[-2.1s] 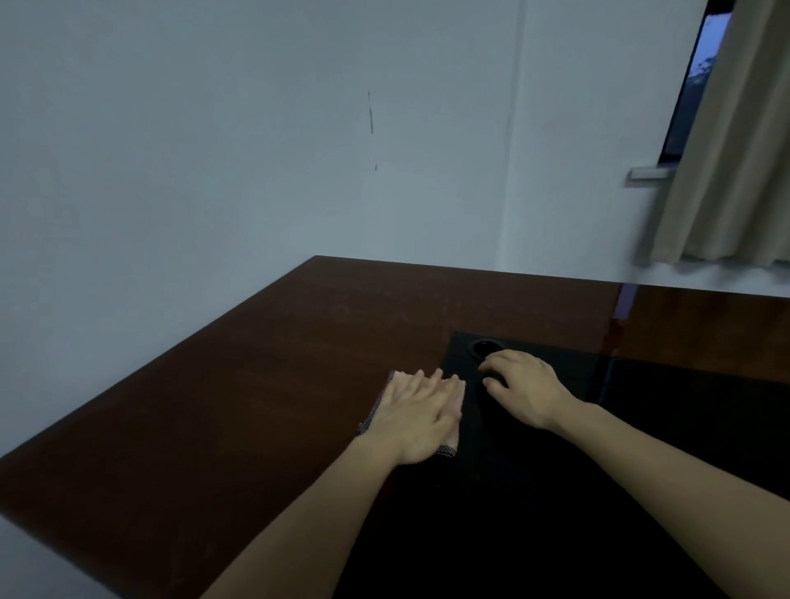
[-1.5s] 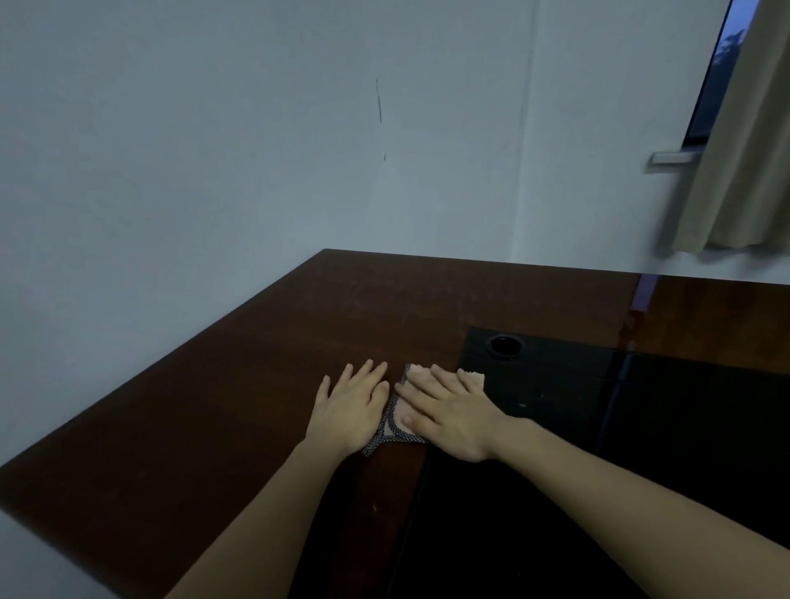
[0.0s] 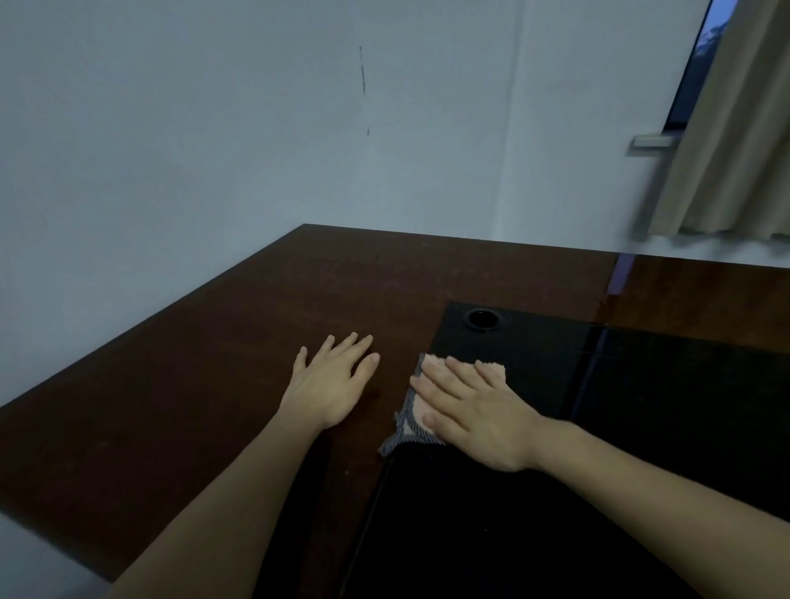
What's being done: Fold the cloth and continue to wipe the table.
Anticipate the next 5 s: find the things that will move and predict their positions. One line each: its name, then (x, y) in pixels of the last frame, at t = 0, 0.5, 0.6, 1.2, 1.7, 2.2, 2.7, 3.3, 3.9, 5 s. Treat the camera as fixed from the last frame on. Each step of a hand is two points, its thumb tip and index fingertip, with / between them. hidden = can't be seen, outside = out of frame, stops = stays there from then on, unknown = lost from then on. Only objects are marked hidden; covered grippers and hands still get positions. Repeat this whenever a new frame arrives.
pale pink cloth with gray trim: (453, 400) (486, 348) (490, 360) (533, 340) (554, 403) (541, 331) (574, 424) (564, 348) (593, 365) (608, 346)
left hand: (376, 352)/(371, 334) (409, 355)/(406, 330) (423, 353)/(421, 328) (452, 363)/(450, 339) (453, 363)/(451, 339) (452, 364)/(450, 338) (452, 364)/(450, 338) (450, 362)/(451, 337) (523, 366)/(517, 342) (532, 380)/(516, 347)
right hand: (429, 411)/(410, 372) (460, 354)/(456, 327) (459, 367)/(455, 337) (504, 339)/(500, 315) (534, 411)/(506, 370) (511, 331)/(509, 309) (557, 439)/(517, 389) (533, 350)/(527, 324) (565, 367)/(554, 335) (575, 345)/(571, 320)

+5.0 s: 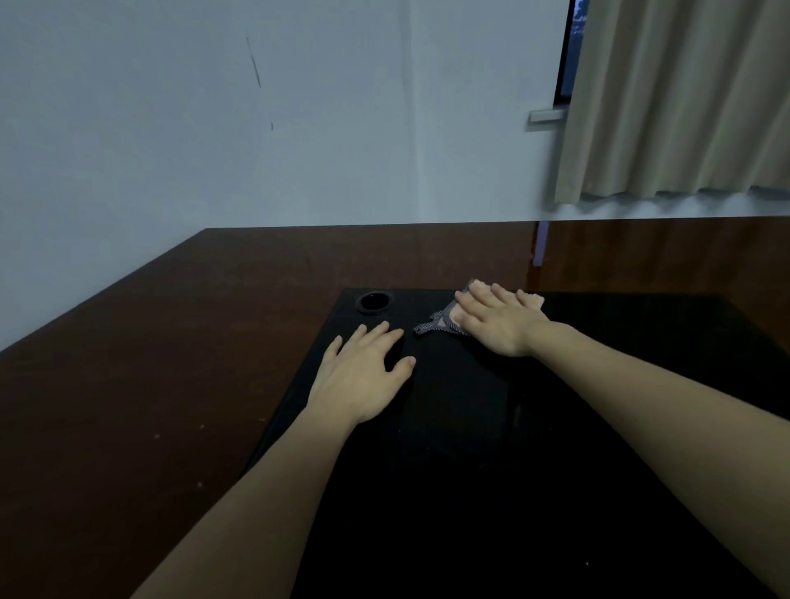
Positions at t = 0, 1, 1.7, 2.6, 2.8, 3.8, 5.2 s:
pale pink cloth with gray trim: (490, 310) (495, 318) (511, 327) (513, 331) (514, 334) (495, 315) (572, 374)
left hand: (411, 354)/(401, 324) (417, 351)/(400, 325) (415, 350)/(401, 324) (414, 351)/(401, 323) (414, 351)/(401, 324) (414, 350)/(403, 322) (452, 328)/(448, 308)
right hand: (458, 313)/(458, 290) (460, 318)/(466, 296) (480, 314)/(488, 298) (475, 314)/(478, 291) (473, 331)/(456, 310) (461, 313)/(459, 283) (537, 374)/(508, 339)

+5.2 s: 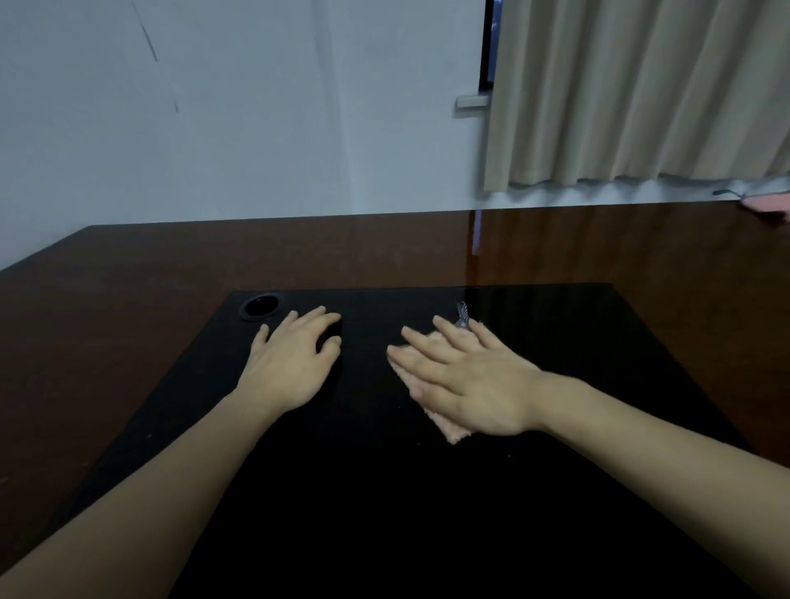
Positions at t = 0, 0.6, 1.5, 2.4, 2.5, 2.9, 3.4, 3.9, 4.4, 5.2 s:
pale pink cloth with gray trim: (451, 378) (452, 316) (466, 318) (503, 331) (503, 366) (520, 355) (519, 373) (542, 319) (564, 390) (567, 328)
left hand: (336, 333)/(338, 310) (334, 333)/(338, 309) (334, 333)/(338, 308) (416, 348)/(405, 313) (418, 348)/(406, 313) (416, 347)/(404, 313) (417, 348)/(405, 313) (416, 348)/(405, 313) (442, 332)/(433, 305) (487, 342)/(471, 308)
right hand: (412, 382)/(388, 344) (414, 315)/(406, 289) (428, 316)/(421, 288) (464, 330)/(453, 298) (462, 366)/(444, 327) (479, 353)/(459, 319) (477, 373)/(455, 334) (500, 314)/(491, 286) (519, 391)/(491, 348) (527, 323)/(514, 291)

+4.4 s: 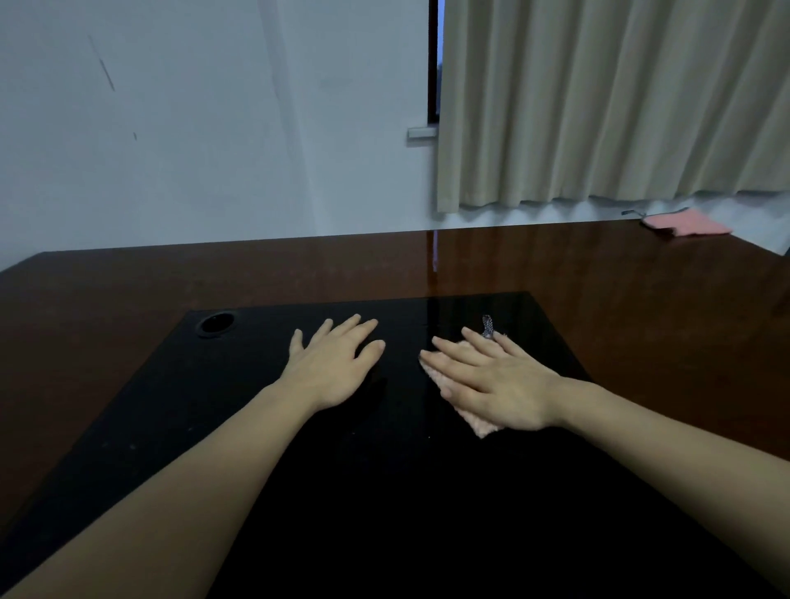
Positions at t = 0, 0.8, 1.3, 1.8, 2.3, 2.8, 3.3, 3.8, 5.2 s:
pale pink cloth with gray trim: (479, 382) (489, 331) (523, 377) (519, 323) (535, 348) (563, 382) (553, 320) (590, 389) (600, 321)
left hand: (379, 338)/(374, 316) (419, 345)/(409, 317) (418, 346)/(407, 319) (418, 346)/(409, 317) (420, 346)/(412, 320) (476, 328)/(464, 303) (480, 336)/(470, 310) stops
right hand: (441, 384)/(421, 350) (455, 327)/(446, 301) (489, 375)/(469, 340) (487, 319)/(479, 294) (500, 343)/(487, 315) (528, 377)/(504, 341) (521, 314)/(512, 289) (552, 386)/(525, 348) (568, 316)/(554, 291)

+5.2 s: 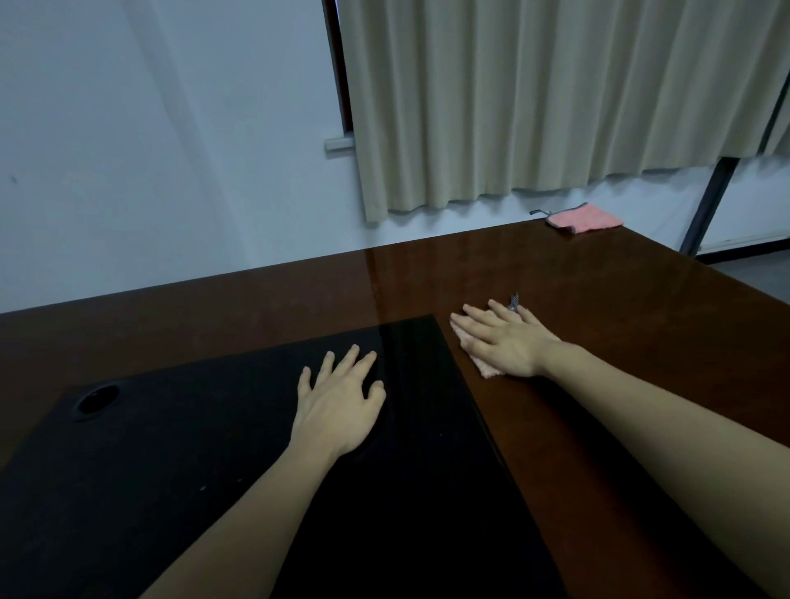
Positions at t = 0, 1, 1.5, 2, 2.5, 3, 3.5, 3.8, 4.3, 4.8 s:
pale pink cloth with gray trim: (495, 340) (509, 350) (524, 407) (530, 328) (552, 399) (544, 313) (570, 392) (574, 343) (568, 359) (601, 344)
left hand: (377, 376)/(371, 346) (378, 376)/(372, 345) (386, 375)/(385, 346) (455, 363)/(450, 336) (456, 363)/(451, 334) (456, 362)/(453, 333) (457, 361)/(451, 332) (456, 362)/(452, 332) (457, 361)/(452, 333) (512, 353)/(502, 327)
right hand: (464, 339)/(453, 313) (476, 348)/(464, 320) (490, 409)/(465, 371) (499, 325)/(490, 299) (521, 402)/(493, 364) (512, 310)/(506, 288) (536, 396)/(511, 358) (539, 339)/(524, 313) (534, 356)/(516, 326) (565, 342)/(546, 314)

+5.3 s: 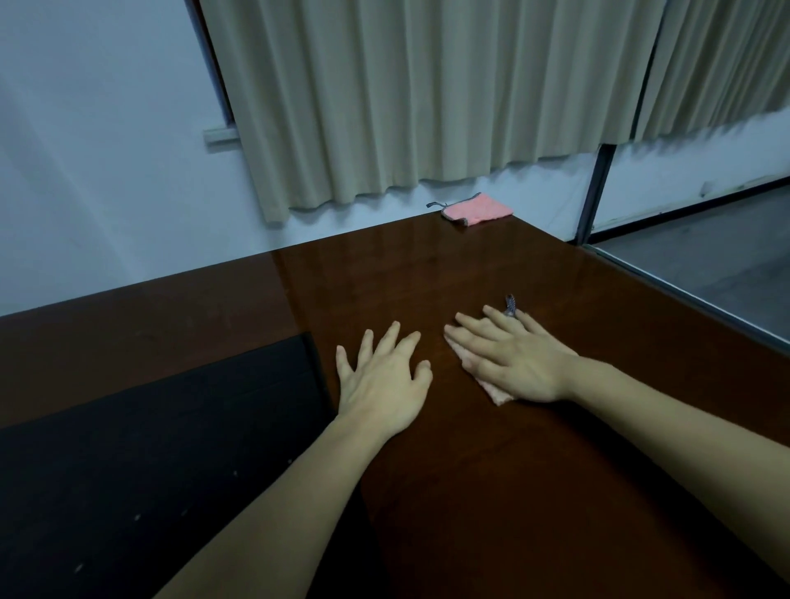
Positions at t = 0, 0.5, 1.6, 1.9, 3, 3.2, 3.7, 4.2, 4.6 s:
pale pink cloth with gray trim: (500, 356) (507, 320) (515, 314) (543, 379) (567, 381) (557, 341) (551, 327) (587, 316) (589, 300)
left hand: (427, 356)/(417, 326) (429, 358)/(420, 327) (430, 358)/(421, 327) (429, 357)/(421, 327) (431, 357)/(421, 327) (430, 357)/(421, 327) (433, 357)/(427, 322) (524, 352)/(507, 322) (524, 352)/(508, 321)
right hand: (463, 358)/(445, 323) (475, 317)/(465, 291) (481, 311)/(473, 287) (509, 387)/(479, 349) (532, 384)/(502, 347) (522, 341)/(502, 312) (519, 325)/(503, 299) (555, 313)/(539, 287) (556, 296)/(545, 274)

